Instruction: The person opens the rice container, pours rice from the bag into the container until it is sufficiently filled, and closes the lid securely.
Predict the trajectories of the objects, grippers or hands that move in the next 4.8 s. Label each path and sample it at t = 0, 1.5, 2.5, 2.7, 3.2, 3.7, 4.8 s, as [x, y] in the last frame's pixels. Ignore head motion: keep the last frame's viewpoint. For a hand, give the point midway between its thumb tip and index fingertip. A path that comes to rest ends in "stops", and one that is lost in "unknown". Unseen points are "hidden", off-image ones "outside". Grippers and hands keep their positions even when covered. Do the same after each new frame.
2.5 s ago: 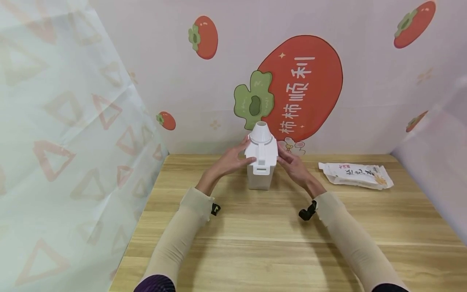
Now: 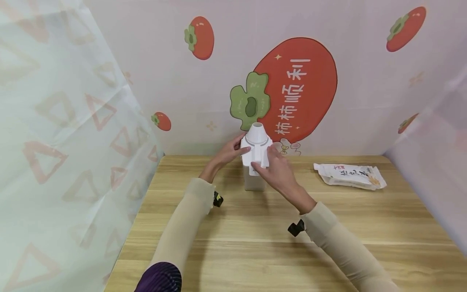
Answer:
left hand: [250, 139] [242, 152] [241, 147] [243, 146] [242, 149] [240, 153] [240, 154]
right hand: [260, 156] [269, 156] [265, 162] [266, 162] [268, 161] [271, 157] [274, 153]

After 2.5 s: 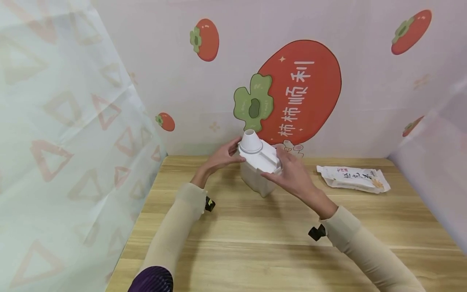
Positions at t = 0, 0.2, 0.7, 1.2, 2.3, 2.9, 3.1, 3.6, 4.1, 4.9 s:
right hand: [268, 163] [269, 164] [271, 163] [274, 159] [277, 155] [286, 157] [287, 158] stops

